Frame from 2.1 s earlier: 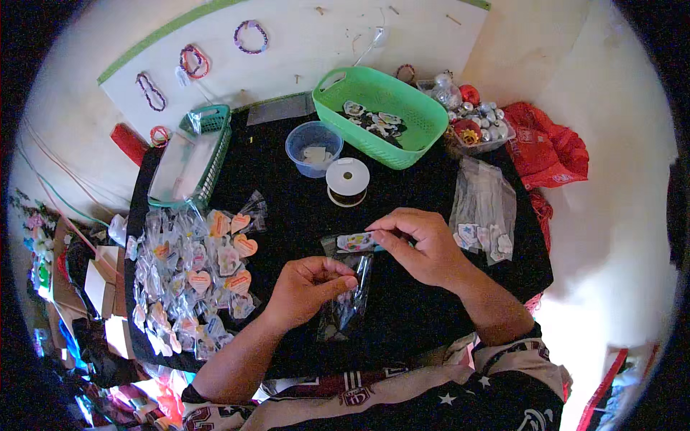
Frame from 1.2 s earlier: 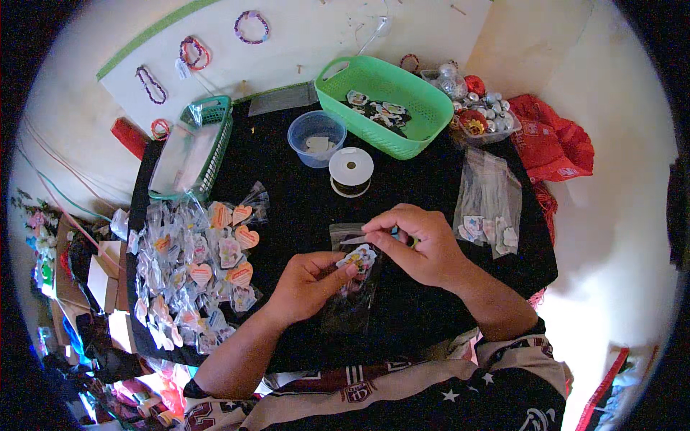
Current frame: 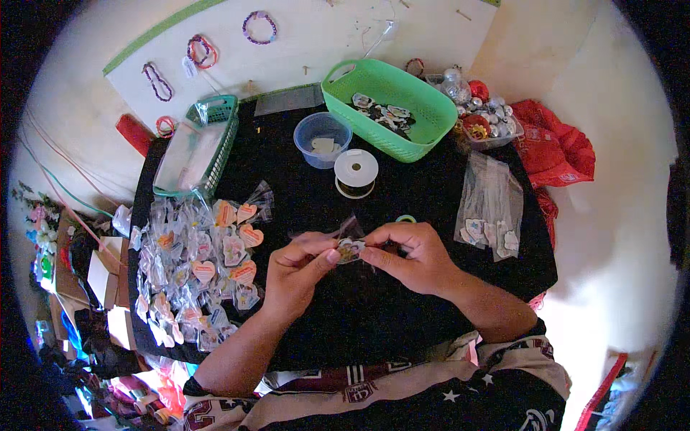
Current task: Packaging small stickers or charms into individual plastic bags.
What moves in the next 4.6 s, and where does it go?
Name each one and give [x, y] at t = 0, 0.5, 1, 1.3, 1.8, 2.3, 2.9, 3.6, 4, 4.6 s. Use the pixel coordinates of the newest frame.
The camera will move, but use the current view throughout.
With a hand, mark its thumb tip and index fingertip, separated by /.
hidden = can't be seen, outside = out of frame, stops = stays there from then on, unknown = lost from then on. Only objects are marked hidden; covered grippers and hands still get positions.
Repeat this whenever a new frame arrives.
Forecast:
clear plastic bag: [345, 239] [348, 227] [335, 236] [587, 173] [516, 215] hidden hidden hidden hidden hidden
white printed charm: [349, 251] [413, 238] [504, 214] [562, 196] [521, 242] hidden hidden hidden hidden hidden
clear plastic bag: hidden hidden hidden hidden hidden hidden hidden [189, 123] [197, 132] [196, 94]
left hand: [329, 251]/[339, 240] [333, 263]/[327, 213] [337, 263]/[339, 239] [326, 248]/[322, 214] [345, 268]/[339, 230] [305, 219]/[301, 193] [203, 164]/[190, 156] [181, 132]/[175, 136] [188, 144]/[185, 142] [193, 128]/[190, 131]
right hand: [366, 257]/[366, 248] [385, 257]/[384, 246] [375, 259]/[377, 242] [589, 174]/[603, 149] [553, 225]/[572, 217] [507, 229]/[523, 212] [508, 222]/[512, 214] [505, 222]/[509, 215] [504, 222]/[510, 216] [506, 227]/[512, 223]

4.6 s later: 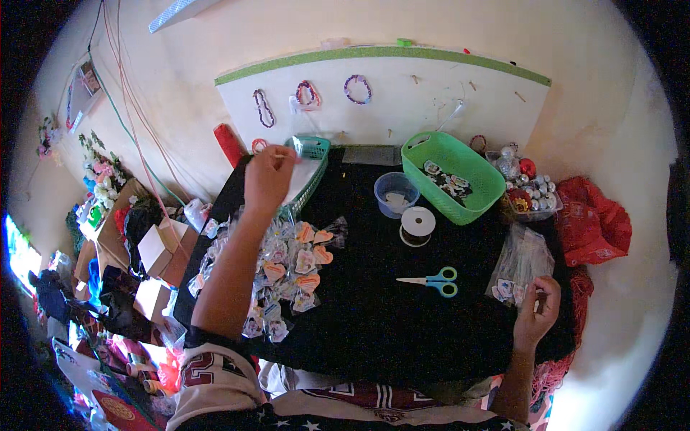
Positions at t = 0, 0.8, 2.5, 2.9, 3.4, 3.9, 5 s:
clear plastic bag: [301, 131] [400, 290] [391, 306] [386, 312] [386, 314] [394, 310] [404, 277]
white printed charm: hidden hidden [419, 272] [400, 282] [394, 305] [398, 308] [404, 296]
left hand: [294, 158]/[290, 159] [401, 290]/[408, 290] [397, 289]/[397, 286] [395, 296]/[396, 292] [396, 299]/[399, 292] [397, 298]/[398, 268] [395, 295]/[398, 290]
right hand: [530, 287]/[535, 284] [428, 312]/[433, 303] [431, 273]/[430, 257] [420, 282]/[423, 271] [412, 297]/[407, 288] [411, 297]/[411, 288] [419, 284]/[418, 272]

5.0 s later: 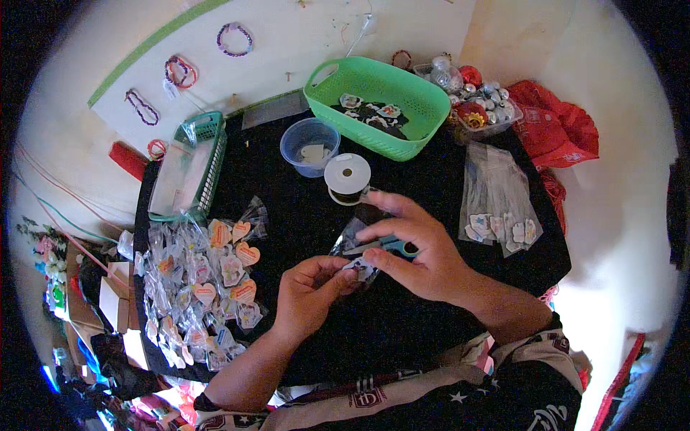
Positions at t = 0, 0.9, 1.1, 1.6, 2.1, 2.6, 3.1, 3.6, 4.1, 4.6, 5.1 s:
clear plastic bag: [354, 246] [332, 236] [335, 231] [368, 198] [607, 177] [523, 205] hidden hidden hidden hidden hidden
white printed charm: [361, 268] [360, 257] [359, 273] [380, 238] [614, 205] [529, 234] hidden hidden hidden hidden hidden
clear plastic bag: hidden hidden hidden hidden hidden hidden hidden hidden hidden [181, 152] [253, 176]
left hand: [349, 274]/[351, 266] [354, 279]/[349, 247] [348, 277]/[348, 263] [340, 273]/[339, 265] [344, 270]/[343, 263] [343, 268]/[345, 261] [331, 262]/[335, 240] [237, 196]/[238, 188] [199, 187]/[183, 176] [172, 164]/[163, 163] [233, 185]/[235, 186]
right hand: [373, 258]/[367, 243] [374, 274]/[377, 257] [368, 272]/[369, 252] [397, 219]/[396, 208] [638, 185]/[647, 167] [556, 223]/[573, 211] [436, 253]/[442, 223] [366, 300]/[354, 288] [364, 299]/[355, 289] [363, 299]/[354, 288] [367, 290]/[361, 268]

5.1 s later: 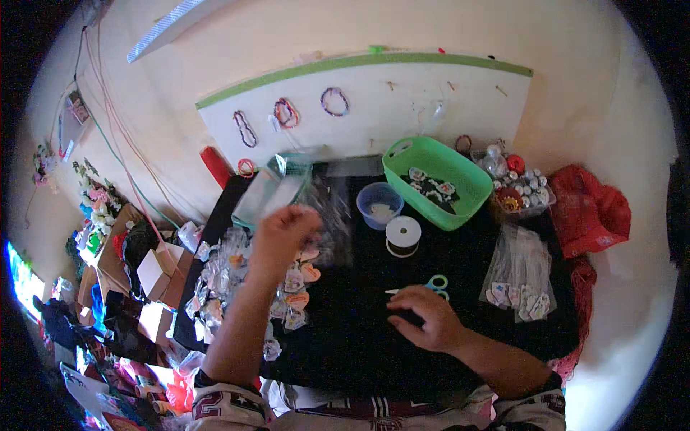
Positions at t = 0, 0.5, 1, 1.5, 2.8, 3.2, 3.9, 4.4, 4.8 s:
clear plastic bag: [329, 215] [387, 297] [385, 306] [386, 311] [365, 300] [368, 301] stops
left hand: [313, 218]/[313, 219] [387, 294]/[392, 289] [389, 307]/[388, 309] [391, 317]/[393, 314] [368, 288]/[373, 285] [372, 289]/[376, 285] [381, 296]/[381, 285] stops
right hand: [392, 321]/[392, 303] [399, 304]/[398, 300] [406, 300]/[416, 273] [398, 310]/[413, 276] [387, 331]/[392, 290] [396, 319]/[399, 284] [440, 199]/[428, 188] [449, 182]/[450, 169] [456, 171]/[457, 168]

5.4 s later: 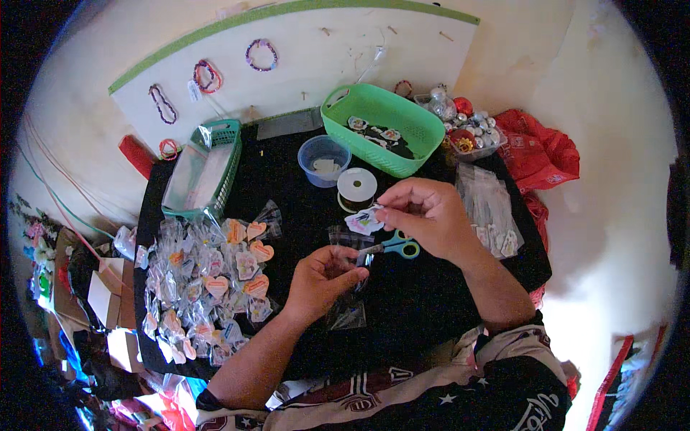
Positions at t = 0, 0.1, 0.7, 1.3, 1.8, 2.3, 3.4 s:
clear plastic bag: [347, 278] [348, 279] [350, 281] [337, 245] [323, 237] [519, 164] [501, 218]
white printed charm: [364, 221] [362, 228] [357, 269] [355, 245] [456, 225] [516, 210] hidden
left hand: [362, 273]/[356, 256] [363, 274]/[357, 258] [361, 276]/[359, 259] [344, 267]/[335, 234] [307, 249]/[308, 222] [312, 243]/[319, 228] [331, 249]/[329, 236]
right hand: [382, 214]/[383, 203] [377, 223]/[381, 214] [362, 255]/[360, 246] [364, 252]/[368, 242] [368, 245]/[367, 234] [521, 208]/[537, 190] [359, 282]/[360, 268]

